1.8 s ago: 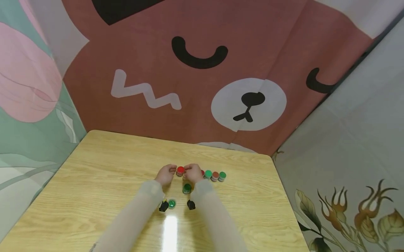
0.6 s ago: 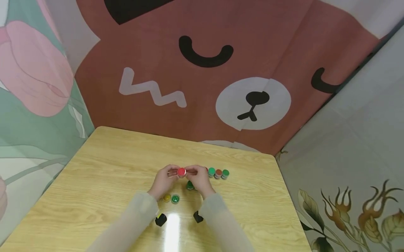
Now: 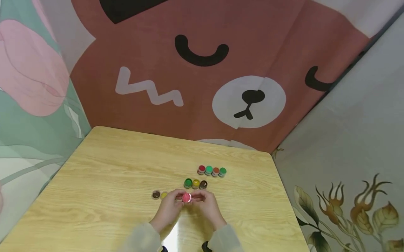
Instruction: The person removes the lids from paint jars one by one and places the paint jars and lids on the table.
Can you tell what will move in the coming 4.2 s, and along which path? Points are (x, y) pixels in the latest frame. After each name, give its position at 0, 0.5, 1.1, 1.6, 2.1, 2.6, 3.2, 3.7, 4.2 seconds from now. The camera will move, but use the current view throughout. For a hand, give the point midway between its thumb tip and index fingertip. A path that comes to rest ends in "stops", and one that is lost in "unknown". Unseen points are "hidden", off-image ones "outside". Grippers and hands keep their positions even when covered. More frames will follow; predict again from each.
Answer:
red paint jar: (187, 199) (188, 209) stops
red paint jar lid: (187, 197) (188, 207) stops
left hand: (187, 200) (188, 210) stops
right hand: (192, 199) (192, 210) stops

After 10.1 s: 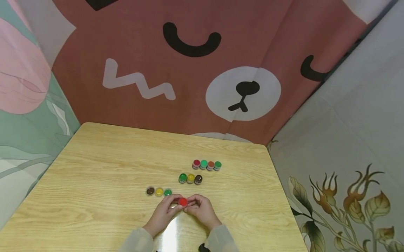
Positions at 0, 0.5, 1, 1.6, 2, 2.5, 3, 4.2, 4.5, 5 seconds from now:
red paint jar: (183, 204) (183, 204) (183, 203) (184, 204) (184, 204) (183, 204) (183, 204) (201, 191) (209, 185) (210, 181)
red paint jar lid: (182, 201) (183, 202) (183, 201) (184, 201) (183, 201) (184, 201) (183, 201) (159, 189) (142, 187) (137, 191)
left hand: (185, 202) (182, 202) (186, 202) (188, 205) (189, 204) (188, 204) (187, 206) (161, 190) (145, 188) (140, 193)
right hand: (186, 206) (186, 205) (186, 206) (185, 205) (185, 205) (185, 206) (184, 207) (202, 193) (211, 187) (212, 183)

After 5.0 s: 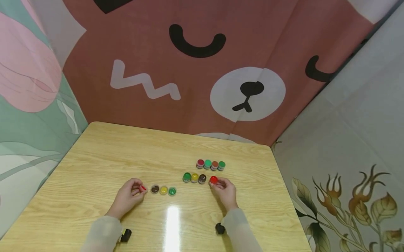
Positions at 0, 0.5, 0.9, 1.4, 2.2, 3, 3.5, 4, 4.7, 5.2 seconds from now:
red paint jar: (213, 181) (210, 180) (209, 180) (200, 179) stops
open green paint jar: (187, 177) (187, 177) (185, 177) (177, 176) stops
open yellow paint jar: (194, 178) (194, 178) (193, 177) (185, 174) stops
open dark brown paint jar: (202, 178) (202, 178) (201, 179) (192, 176) stops
left hand: (145, 190) (147, 190) (147, 190) (147, 190) (147, 190) (147, 190) (149, 188) (166, 166) (193, 160) (198, 160)
right hand: (215, 183) (212, 182) (210, 182) (202, 181) (201, 181) (206, 181) (213, 181) (215, 172) (207, 165) (205, 165)

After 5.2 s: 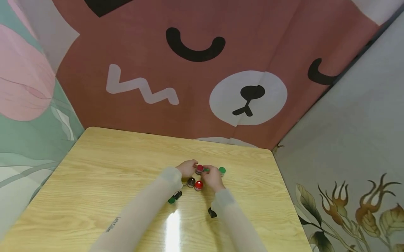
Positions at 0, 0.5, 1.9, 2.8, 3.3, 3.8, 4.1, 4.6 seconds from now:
crimson paint jar with lid: (199, 169) (195, 170) (193, 167) (192, 195) (193, 205) stops
left hand: (197, 166) (193, 167) (192, 168) (193, 195) (192, 207) stops
right hand: (205, 171) (199, 172) (197, 168) (197, 195) (196, 208) stops

